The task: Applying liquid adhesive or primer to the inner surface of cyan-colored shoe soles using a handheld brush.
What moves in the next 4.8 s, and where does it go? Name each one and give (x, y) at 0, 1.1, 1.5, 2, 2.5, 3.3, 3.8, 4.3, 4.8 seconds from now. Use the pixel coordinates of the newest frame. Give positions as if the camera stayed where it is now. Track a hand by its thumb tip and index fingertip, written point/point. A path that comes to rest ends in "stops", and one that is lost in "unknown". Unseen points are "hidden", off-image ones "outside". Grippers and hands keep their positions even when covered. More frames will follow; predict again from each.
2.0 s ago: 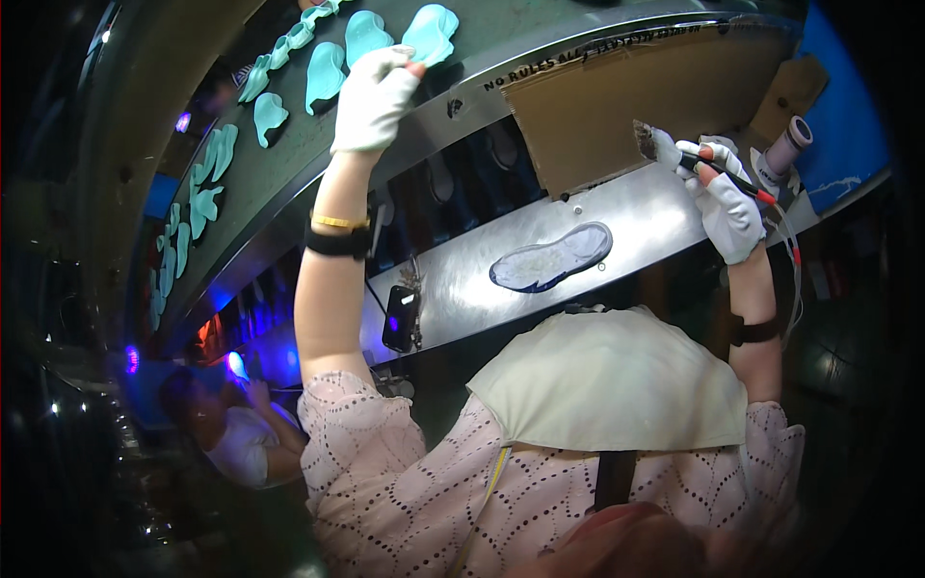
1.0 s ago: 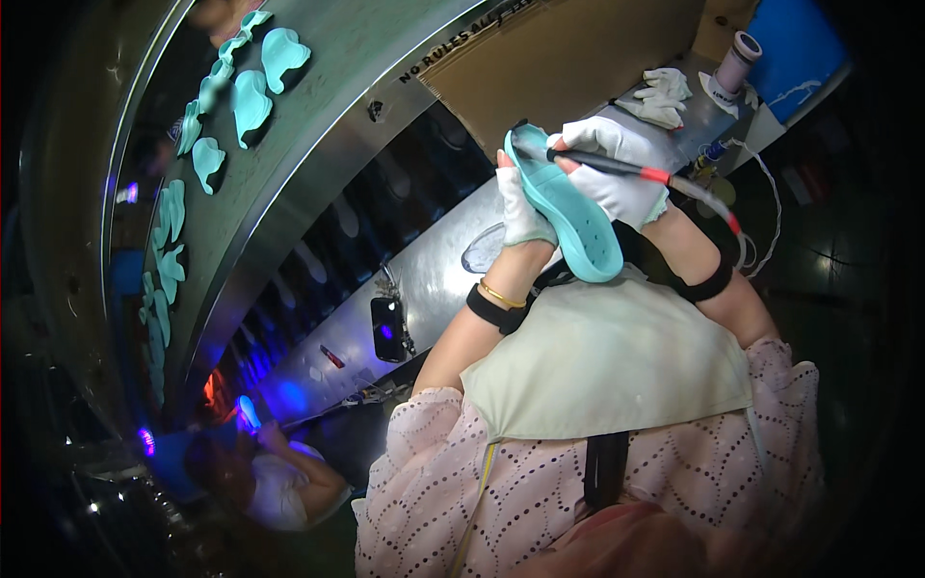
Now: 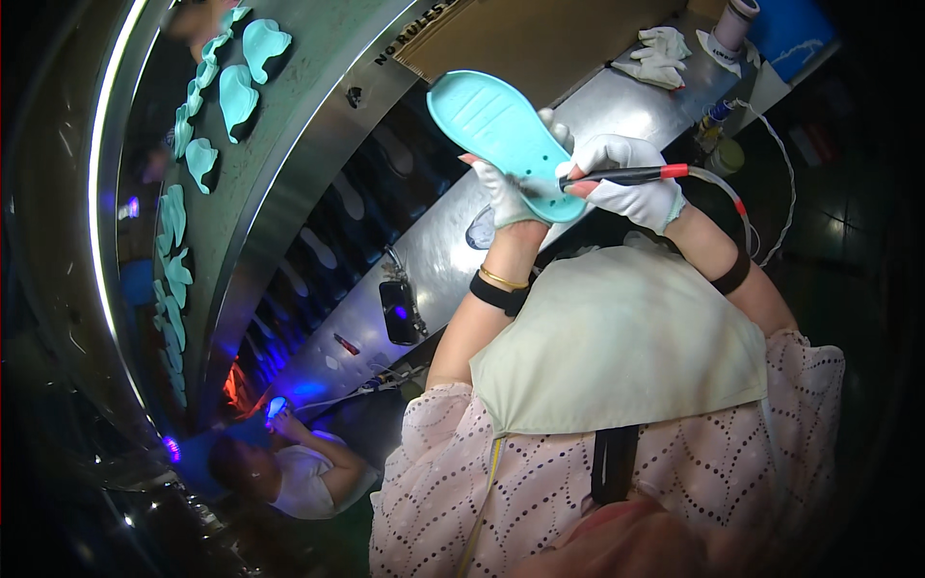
glue brush with black and red handle: (607, 176) (602, 172) (614, 157) (624, 121) (597, 156) (621, 186) (609, 196) (598, 204) (583, 192)
cyan shoe sole: (506, 142) (532, 139) (522, 135) (532, 178) (546, 175) (518, 156) (525, 123) (514, 132) (537, 159)
left hand: (461, 154)/(530, 112) (503, 103)/(533, 108) (492, 103)/(520, 108) (487, 158)/(537, 138) (478, 147)/(532, 130) (445, 141)/(519, 117) (459, 142)/(535, 112) (445, 130)/(526, 116) (488, 128)/(537, 143)
right hand: (576, 190)/(579, 176) (582, 202)/(582, 191) (594, 181)/(591, 169) (599, 119)/(595, 112) (570, 166)/(567, 153) (583, 188)/(583, 185) (573, 206)/(575, 194) (567, 218)/(564, 197) (569, 228)/(556, 204)

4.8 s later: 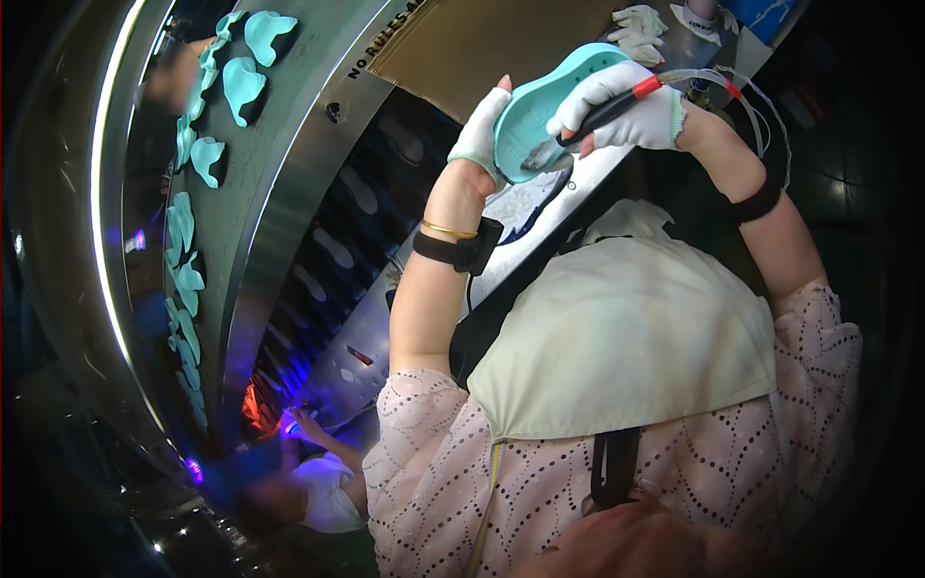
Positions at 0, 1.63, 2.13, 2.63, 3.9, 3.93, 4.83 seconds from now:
glue brush with black and red handle: (596, 120) (572, 92) (610, 8) (637, 35) (605, 98) (599, 105) (524, 170)
cyan shoe sole: (546, 108) (492, 87) (441, 6) (263, 60) (208, 155) stops
cyan shoe sole: (267, 35) (267, 35) (267, 35) hidden (482, 231) (490, 226) (502, 200)
left hand: (497, 83)/(543, 95) (438, 106)/(483, 78) (364, 12)/outside (283, 50)/(278, 44) (389, 181)/(459, 147) (396, 186)/(475, 138) (432, 173)/(482, 148)
right hand: (589, 156)/(573, 135) (540, 90)/(556, 106) outside (650, 20)/(628, 16) (597, 98)/(584, 85) (593, 105)/(580, 92) (517, 173)/(507, 159)

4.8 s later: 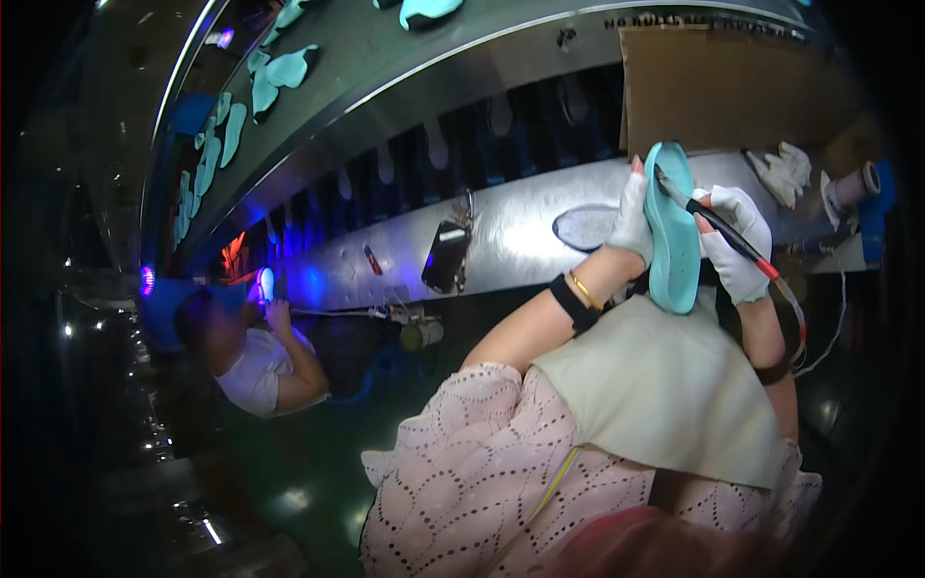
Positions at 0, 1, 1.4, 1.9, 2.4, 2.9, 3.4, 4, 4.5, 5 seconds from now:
glue brush with black and red handle: (715, 221) (740, 255) (726, 255) (729, 260) (727, 240) (776, 221) (749, 187) (720, 235) (698, 261) (708, 261)
cyan shoe sole: (672, 227) (687, 186) (655, 154) (688, 181) (681, 186) (677, 141) (675, 205) (660, 193) (653, 178) (664, 163)
left hand: (635, 159)/(680, 174) (649, 173)/(709, 187) (609, 145)/(686, 144) (649, 139)/(705, 174) (677, 148)/(688, 167) (632, 107)/(671, 105) (648, 169)/(695, 186) (625, 155)/(679, 166) (615, 142)/(666, 151) (613, 151)/(672, 147)
right hand: (707, 219)/(711, 203) (726, 243)/(731, 235) (707, 243)/(712, 239) (704, 281)/(704, 265) (701, 248)/(706, 242) (753, 224)/(756, 214) (731, 169)/(734, 163) (694, 238)/(699, 229) (679, 252)/(680, 246) (678, 251)/(682, 242)

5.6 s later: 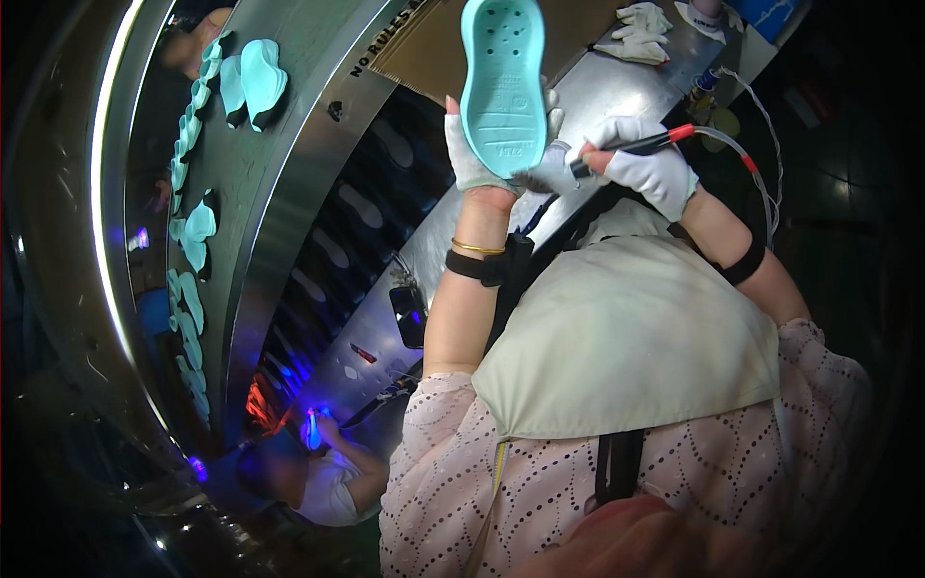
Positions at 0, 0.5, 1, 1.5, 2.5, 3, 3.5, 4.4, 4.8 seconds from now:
glue brush with black and red handle: (614, 153) (598, 143) (599, 111) (567, 177) (574, 78) (585, 120) (558, 117) (650, 72) (557, 100)
cyan shoe sole: (506, 84) (547, 117) (529, 108) (498, 108) (502, 119) (491, 113) (473, 132) (281, 134) (232, 142)
cyan shoe sole: (263, 81) (263, 81) (263, 81) (263, 81) (263, 81) (263, 81) (263, 81) (263, 81) (233, 103)
left hand: (444, 96)/(515, 69) (494, 92)/(541, 107) (469, 92)/(540, 90) (461, 122)/(507, 87) (455, 128)/(514, 102) (449, 121)/(494, 90) (435, 138)/(492, 110) (328, 59)/(308, 23) (252, 139)/(250, 132)
right hand: (589, 164)/(588, 154) (588, 182)/(572, 162) (577, 131)/(572, 116) (544, 183)/(548, 169) (560, 84)/(556, 71) (554, 119)/(571, 135) (532, 126)/(523, 112) (640, 74)/(625, 51) (540, 107)/(520, 91)

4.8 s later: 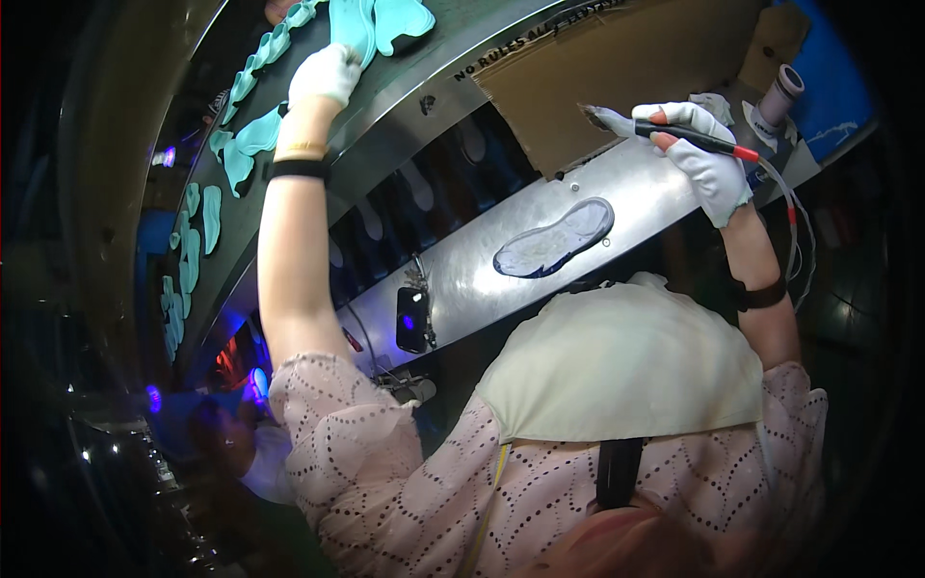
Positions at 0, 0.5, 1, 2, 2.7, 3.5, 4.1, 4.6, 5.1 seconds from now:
glue brush with black and red handle: (679, 134) (681, 149) (698, 176) (638, 237) (649, 241) (641, 247) (655, 226) (674, 191) (612, 242)
cyan shoe sole: (353, 26) (404, 21) (535, 249) (586, 234) (561, 190) (591, 201) (562, 184) (592, 224) (567, 207)
left hand: (357, 68)/(355, 62) (431, 51)/(426, 38) (463, 115)/(482, 162) (527, 168)/(595, 165) (508, 196)/(586, 164) (557, 164)/(604, 178) (538, 154)/(569, 150) (559, 196)/(605, 193) (529, 184)/(576, 173)
right hand: (664, 135)/(654, 116) (668, 153)/(662, 133) (689, 174)/(682, 153) (621, 234)/(619, 223) (623, 243)/(629, 233) (623, 274)/(618, 258) (632, 245)/(632, 235) (649, 185)/(647, 174) (599, 239)/(599, 228)

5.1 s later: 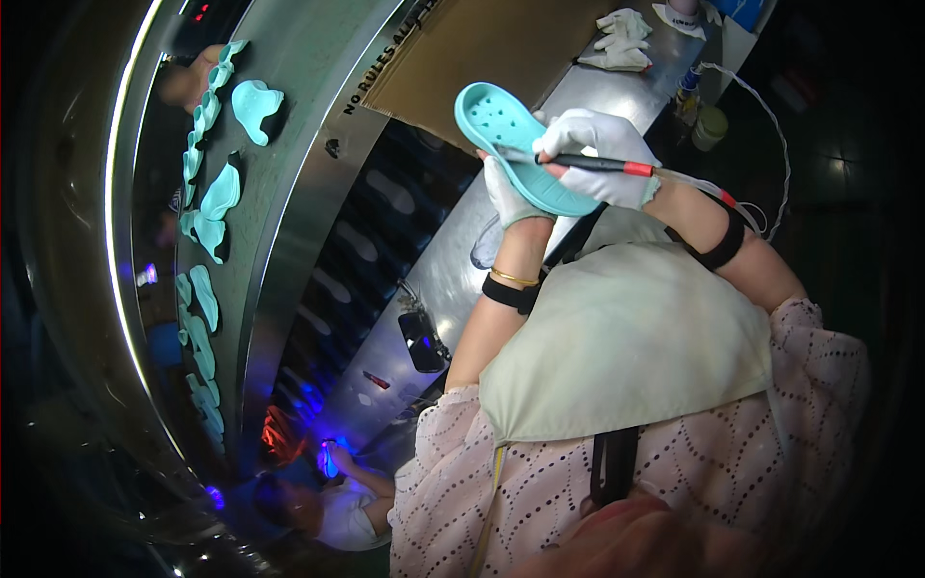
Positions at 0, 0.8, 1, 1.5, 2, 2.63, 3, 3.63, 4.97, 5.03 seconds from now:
glue brush with black and red handle: (578, 162) (606, 143) (608, 165) (593, 162) (575, 176) (584, 124) (577, 131) (565, 113) (582, 66) (585, 40)
cyan shoe sole: (523, 150) (515, 125) (518, 109) (520, 114) (538, 123) (511, 131) (497, 134) (492, 144) (486, 130) (489, 127)
left hand: (478, 144)/(521, 116) (454, 145)/(509, 109) (466, 141)/(525, 102) (449, 133)/(521, 108) (474, 121)/(512, 113) (457, 132)/(513, 119) (455, 155)/(497, 126) (443, 163)/(500, 133) (427, 151)/(483, 121) (431, 147)/(487, 115)
right hand: (563, 165)/(558, 153) (579, 154)/(576, 149) (577, 175)/(573, 167) (567, 184)/(563, 175) (567, 201)/(554, 182) (561, 142)/(555, 132) (545, 140)/(543, 142) (537, 116)/(534, 109) (553, 93)/(549, 93) (553, 49)/(552, 48)

